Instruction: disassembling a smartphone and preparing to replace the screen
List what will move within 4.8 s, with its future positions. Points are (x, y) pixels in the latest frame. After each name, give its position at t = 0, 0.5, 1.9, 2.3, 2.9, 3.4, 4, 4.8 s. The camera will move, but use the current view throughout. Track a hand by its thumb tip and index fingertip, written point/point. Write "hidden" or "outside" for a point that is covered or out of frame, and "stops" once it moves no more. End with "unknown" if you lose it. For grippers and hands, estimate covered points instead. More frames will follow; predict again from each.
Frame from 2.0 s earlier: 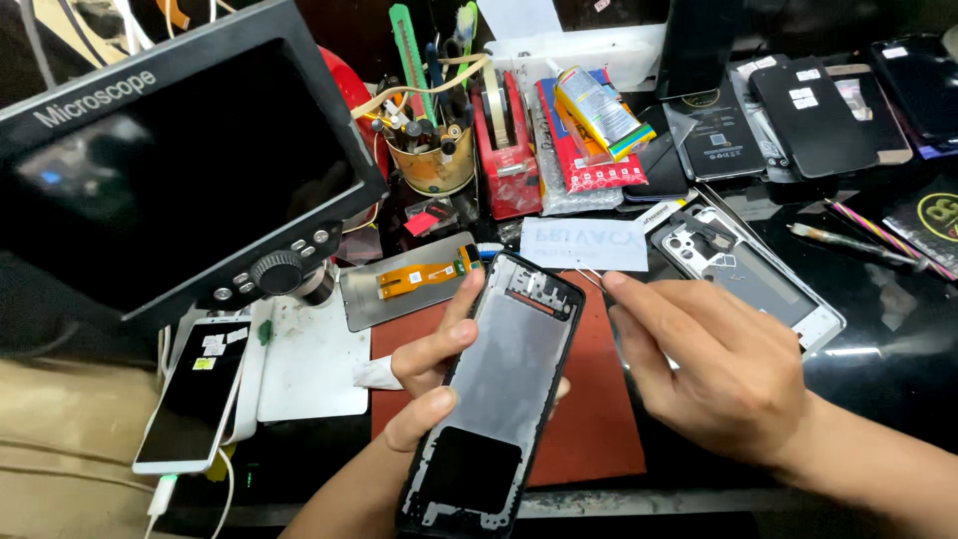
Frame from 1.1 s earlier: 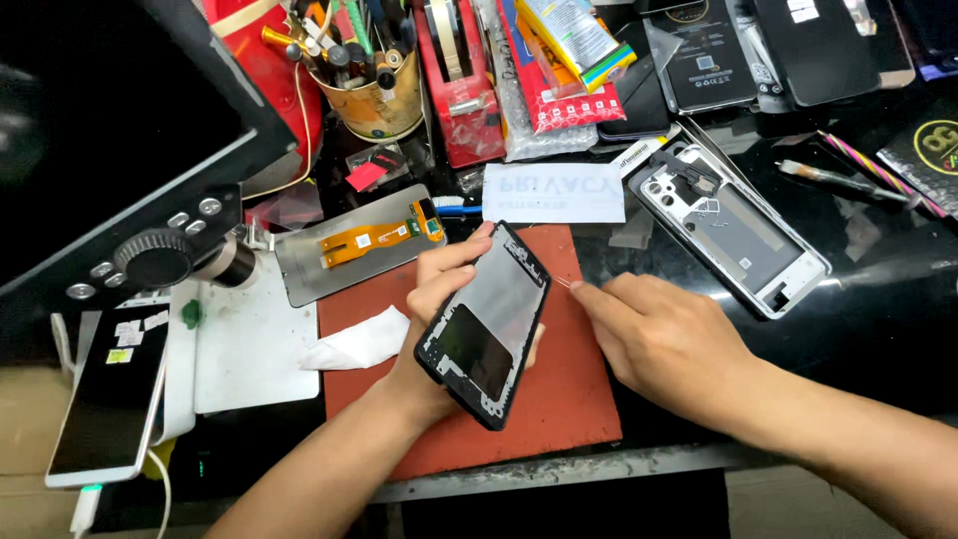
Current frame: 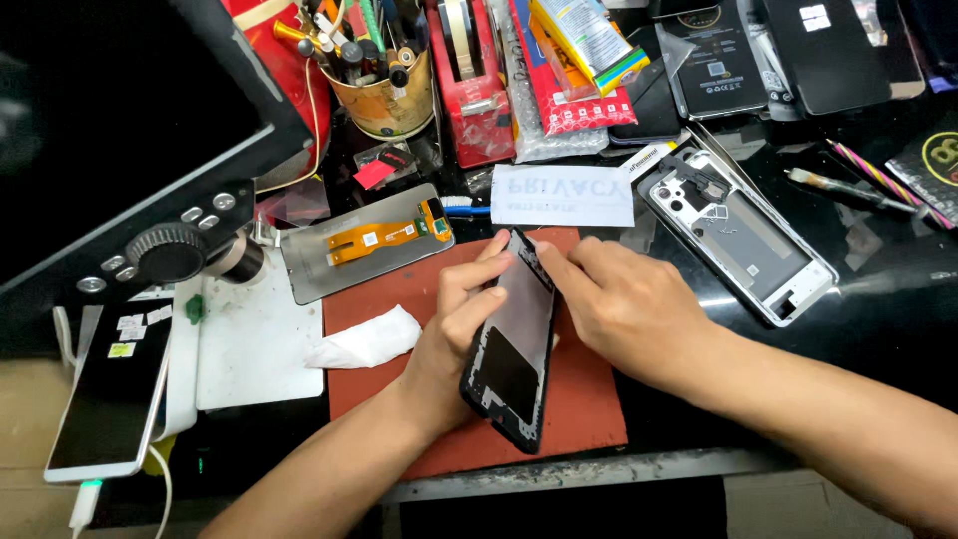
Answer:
black smartphone midframe: (512, 340) (513, 340) (527, 344) (528, 344) (478, 290) (480, 291) (476, 281) (472, 274)
thin metal scraping tool: (534, 244) (549, 243) (562, 278) (534, 232) (581, 279) (559, 277) (554, 276) (550, 267)
left hand: (547, 339)/(501, 300) (546, 339)/(501, 303) (552, 338)/(514, 309) (550, 344)/(522, 311) (520, 347)/(507, 252) (519, 350)/(493, 224) (517, 340)/(482, 212) (508, 326)/(471, 194)
right hand: (569, 277)/(550, 252) (576, 272)/(559, 253) (589, 294)/(572, 283) (573, 269)/(553, 246) (616, 301)/(590, 279) (594, 303)/(570, 286) (590, 304)/(565, 285) (590, 300)/(563, 277)

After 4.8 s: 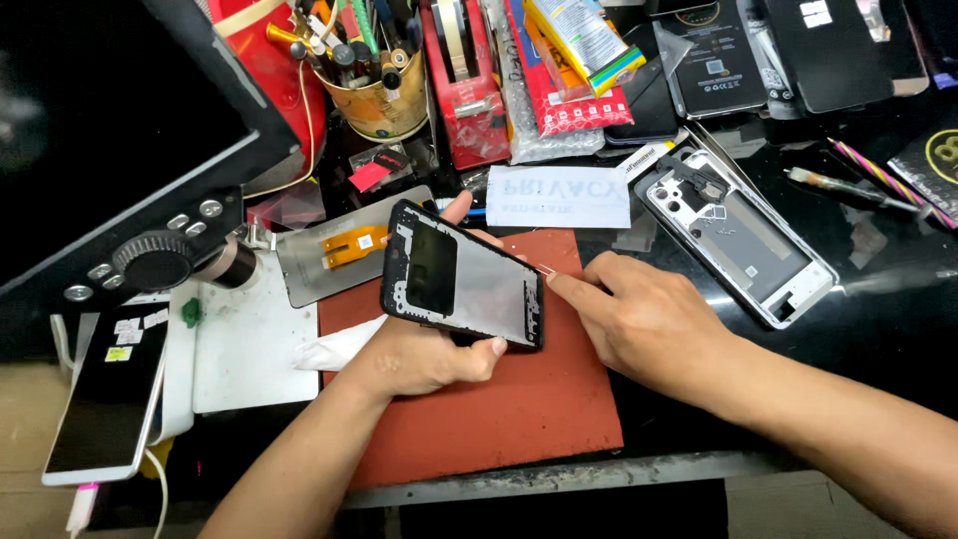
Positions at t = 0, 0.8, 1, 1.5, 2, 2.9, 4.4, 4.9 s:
thin metal scraping tool: (543, 271) (557, 277) (557, 278) (547, 271) (544, 265) (529, 251) (482, 244) (487, 252)
left hand: (500, 332)/(461, 199) (497, 330)/(445, 191) (497, 331)/(447, 191) (495, 328)/(443, 184) (502, 320)/(444, 178) (439, 310)/(401, 233) (502, 346)/(437, 209) (505, 359)/(470, 237)
right hand: (584, 304)/(557, 280) (582, 297)/(574, 292) (582, 297)/(572, 292) (574, 292)/(562, 279) (583, 288)/(567, 281) (585, 276)/(551, 262) (546, 283)/(512, 263) (548, 289)/(508, 264)

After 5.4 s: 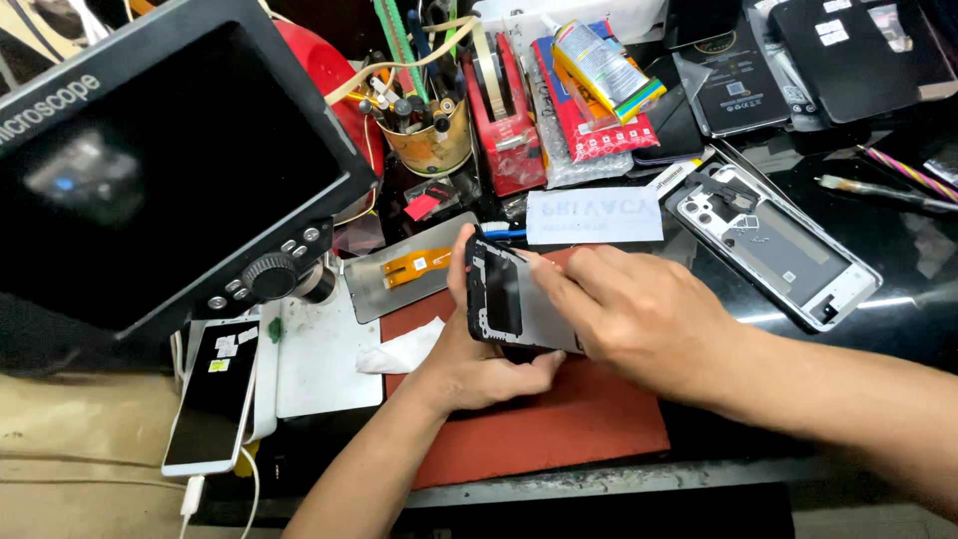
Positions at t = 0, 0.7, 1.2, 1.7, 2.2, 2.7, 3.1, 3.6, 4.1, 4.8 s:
thin metal scraping tool: (521, 256) (490, 245) (491, 242) (534, 262) (508, 252) (505, 252) (491, 247) (490, 249) (528, 259) (483, 248)
left hand: (554, 356)/(547, 271) (553, 360)/(455, 232) (552, 358)/(454, 230) (550, 353)/(502, 249) (554, 358)/(487, 243) (554, 355)/(490, 243) (557, 357)/(491, 245) (556, 355)/(479, 240) (555, 357)/(535, 272) (556, 360)/(463, 241)
right hand: (577, 292)/(535, 263) (547, 286)/(520, 255) (558, 279)/(524, 254) (581, 297)/(543, 265) (565, 291)/(527, 264) (543, 286)/(512, 255) (537, 284)/(505, 255) (544, 290)/(513, 262) (570, 292)/(532, 263) (546, 284)/(506, 254)

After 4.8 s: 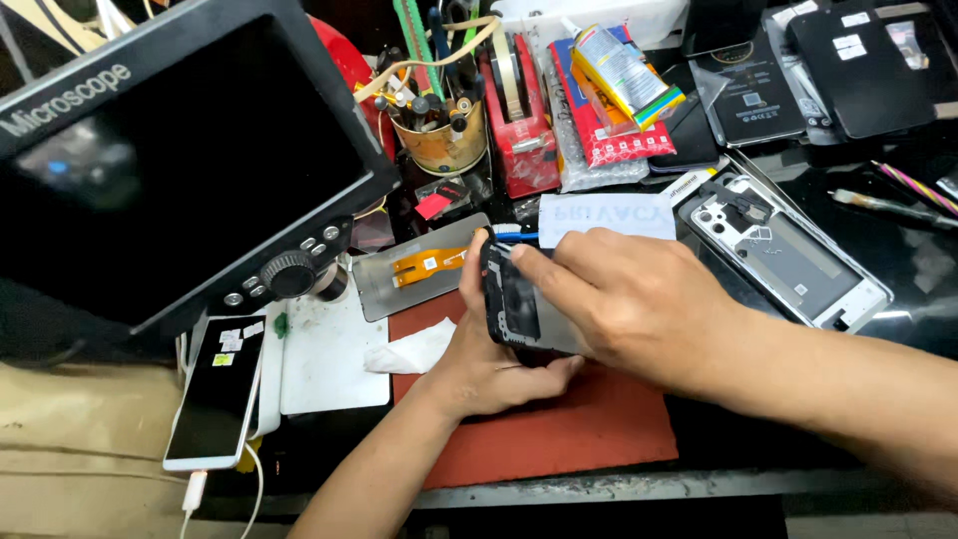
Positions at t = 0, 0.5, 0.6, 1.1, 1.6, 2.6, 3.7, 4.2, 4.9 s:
thin metal scraping tool: (503, 249) (509, 246) (502, 246) (517, 254) (503, 247) (563, 271) (540, 256) (543, 259) (514, 250)
left hand: (568, 363)/(479, 241) (569, 358)/(467, 232) (569, 359)/(469, 232) (570, 359)/(469, 235) (572, 359)/(471, 236) (574, 358)/(495, 239) (573, 358)/(487, 235) (575, 356)/(508, 237) (571, 350)/(474, 230)
right hand: (565, 287)/(526, 256) (561, 285)/(526, 251) (563, 285)/(524, 255) (559, 288)/(529, 260) (560, 290)/(526, 261) (604, 296)/(569, 277) (592, 293)/(564, 267) (605, 293)/(574, 275) (577, 285)/(546, 261)

